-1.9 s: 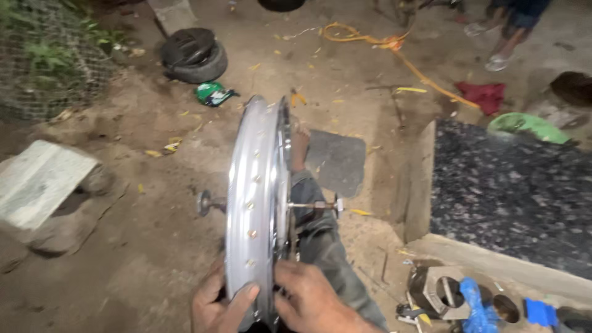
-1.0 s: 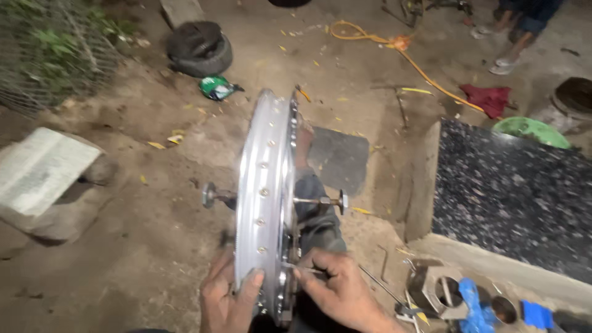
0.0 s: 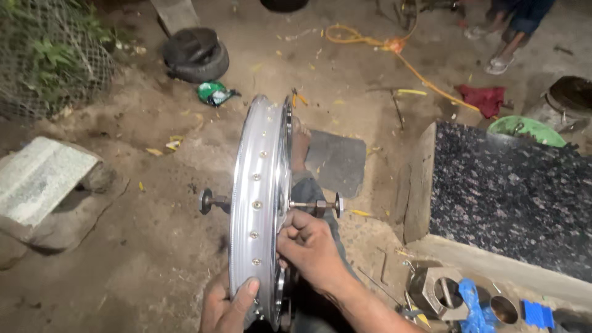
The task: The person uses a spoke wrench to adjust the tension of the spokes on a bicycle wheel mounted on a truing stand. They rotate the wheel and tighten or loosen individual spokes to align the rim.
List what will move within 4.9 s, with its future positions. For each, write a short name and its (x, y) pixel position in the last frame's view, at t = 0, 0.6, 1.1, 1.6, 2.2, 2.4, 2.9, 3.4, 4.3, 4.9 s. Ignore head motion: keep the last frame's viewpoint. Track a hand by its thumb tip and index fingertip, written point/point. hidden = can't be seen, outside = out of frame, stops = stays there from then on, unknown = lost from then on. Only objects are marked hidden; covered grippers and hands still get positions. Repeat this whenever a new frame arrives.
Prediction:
flat metal spoke wrench: (290, 222) (285, 279) (299, 269) (289, 226) (294, 240) (308, 260) (286, 295) (288, 277) (293, 269) (290, 266)
left hand: (255, 283)/(267, 260) (257, 276)/(245, 241) (256, 277)/(265, 250) (261, 285)/(270, 255) (259, 292)/(271, 264) (253, 286)/(264, 263) (256, 286)/(261, 257) (254, 281)/(246, 249) (253, 278)/(251, 252) (258, 281)/(255, 254)
right hand: (279, 240)/(278, 237) (285, 288)/(278, 279) (305, 275)/(297, 272) (279, 241)/(279, 236) (279, 256)/(282, 255) (287, 268)/(293, 267) (287, 290)/(289, 291) (288, 287)/(285, 275) (291, 279)/(285, 271) (292, 272)/(288, 263)

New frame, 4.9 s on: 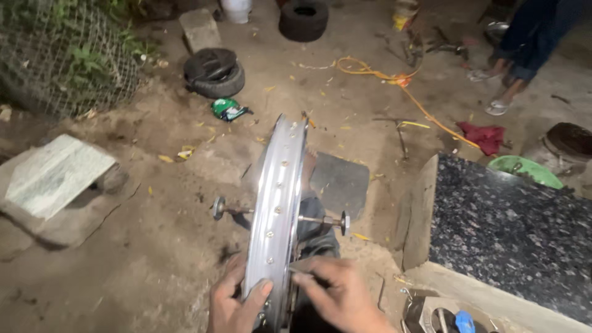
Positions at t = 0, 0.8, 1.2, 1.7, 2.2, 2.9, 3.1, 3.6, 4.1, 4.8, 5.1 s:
silver spoked wheel: (277, 220) (278, 218) (267, 211) (271, 206) (280, 210) (274, 212) (277, 213) (274, 211) (271, 211) (271, 213) (272, 218)
flat metal spoke wrench: (302, 272) (295, 282) (304, 264) (314, 278) (295, 291) (300, 275) (313, 280) (311, 233) (286, 310) (303, 279) (314, 275)
left hand: (268, 284)/(267, 258) (267, 281)/(268, 262) (254, 282)/(245, 256) (258, 281)/(260, 261) (265, 276)/(259, 252) (258, 283)/(263, 262) (261, 283)/(262, 264) (259, 283)/(261, 265) (258, 283)/(258, 257) (258, 284)/(263, 261) (259, 292)/(257, 259)
right hand: (303, 277)/(300, 269) (287, 297)/(293, 289) (312, 273)/(310, 265) (310, 285)/(307, 275) (294, 296)/(283, 279) (296, 283)/(293, 279) (304, 284)/(302, 283) (296, 248)/(296, 251) (289, 307)/(299, 314) (308, 284)/(312, 285) (308, 281)/(311, 283)

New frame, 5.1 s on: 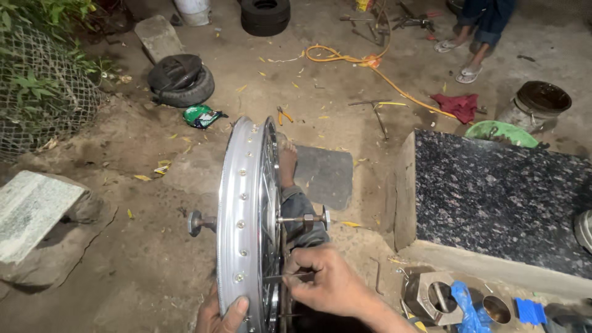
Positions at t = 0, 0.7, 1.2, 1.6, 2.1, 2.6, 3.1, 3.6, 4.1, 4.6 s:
flat metal spoke wrench: (290, 275) (288, 272) (292, 258) (294, 266) (282, 278) (279, 277) (272, 278) (273, 284) (276, 266) (290, 268)
right hand: (283, 282)/(288, 284) (287, 276)/(291, 277) (277, 272)/(278, 271) (273, 282)/(281, 283) (288, 287)/(282, 278) (266, 283)/(262, 270) (263, 284)/(262, 269) (270, 295)/(270, 282) (280, 270)/(278, 262) (275, 277)/(281, 266)

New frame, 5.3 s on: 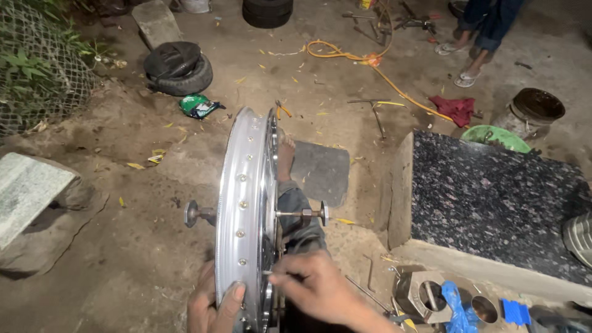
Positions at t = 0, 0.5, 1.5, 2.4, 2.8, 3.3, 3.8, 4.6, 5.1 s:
flat metal spoke wrench: (280, 274) (280, 241) (277, 286) (269, 312) (282, 288) (275, 260) (272, 291) (285, 266) (278, 283)
left hand: (240, 288)/(241, 265) (238, 295)/(245, 273) (234, 294)/(233, 264) (236, 286)/(225, 256) (241, 287)/(236, 264) (235, 294)/(228, 263) (235, 295)/(226, 266) (240, 298)/(234, 266) (238, 291)/(229, 258)
right hand: (274, 280)/(277, 282) (265, 257)/(265, 253) (274, 294)/(276, 293) (263, 313)/(269, 308) (285, 292)/(279, 284) (280, 271)/(280, 256) (266, 304)/(265, 294) (286, 280)/(284, 262) (271, 291)/(269, 280)

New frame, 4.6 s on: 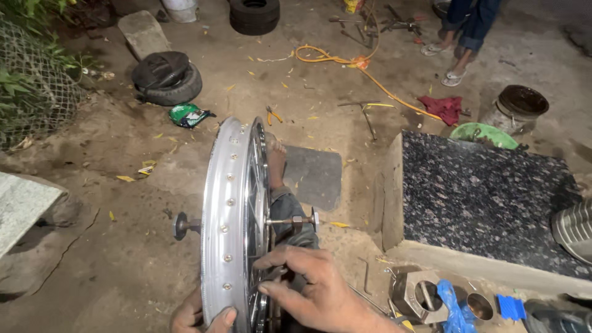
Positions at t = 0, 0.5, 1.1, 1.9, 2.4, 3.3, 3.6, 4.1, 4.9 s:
silver spoked wheel: (236, 224) (243, 220) (237, 224) (239, 223) (243, 214) (239, 225) (234, 230) (234, 230) (240, 234)
flat metal spoke wrench: (271, 276) (267, 293) (262, 297) (270, 248) (266, 298) (261, 248) (262, 320) (272, 299) (275, 300)
left hand: (232, 310)/(225, 276) (229, 302)/(219, 269) (231, 299)/(231, 280) (230, 303)/(231, 273) (230, 297)/(226, 262) (231, 307)/(233, 283) (225, 309)/(225, 281) (229, 305)/(226, 276) (232, 312)/(225, 275)
right hand: (273, 290)/(270, 272) (260, 301)/(258, 290) (258, 302)/(264, 301) (258, 259)/(261, 257) (264, 303)/(277, 304) (254, 270)/(260, 261) (254, 325)/(262, 324) (268, 304)/(274, 305) (272, 307)/(277, 304)

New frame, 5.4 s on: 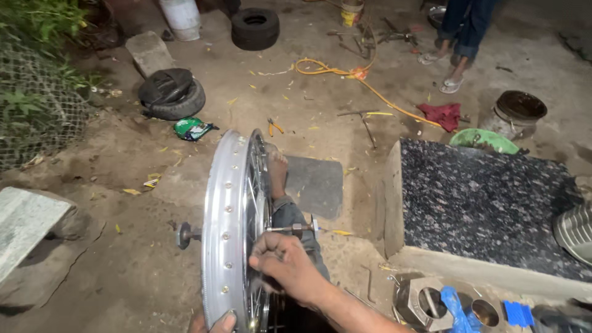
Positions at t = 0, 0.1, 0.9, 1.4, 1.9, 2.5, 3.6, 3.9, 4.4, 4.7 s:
flat metal spoke wrench: (264, 256) (253, 244) (259, 295) (263, 299) (259, 263) (263, 299) (259, 298) (259, 297) (259, 295) (261, 303)
left hand: (229, 312)/(227, 285) (230, 315)/(226, 286) (229, 310)/(224, 283) (233, 309)/(220, 283) (230, 312)/(218, 288) (225, 305)/(218, 281) (230, 315)/(224, 292) (226, 309)/(215, 283) (221, 306)/(209, 271) (228, 307)/(228, 286)
right hand: (250, 261)/(254, 266) (248, 258)/(250, 264) (269, 308)/(268, 303) (250, 299)/(250, 289) (251, 288)/(253, 268) (255, 307)/(259, 300) (266, 302)/(268, 293) (250, 316)/(242, 304) (252, 299)/(257, 296) (252, 306)/(258, 303)

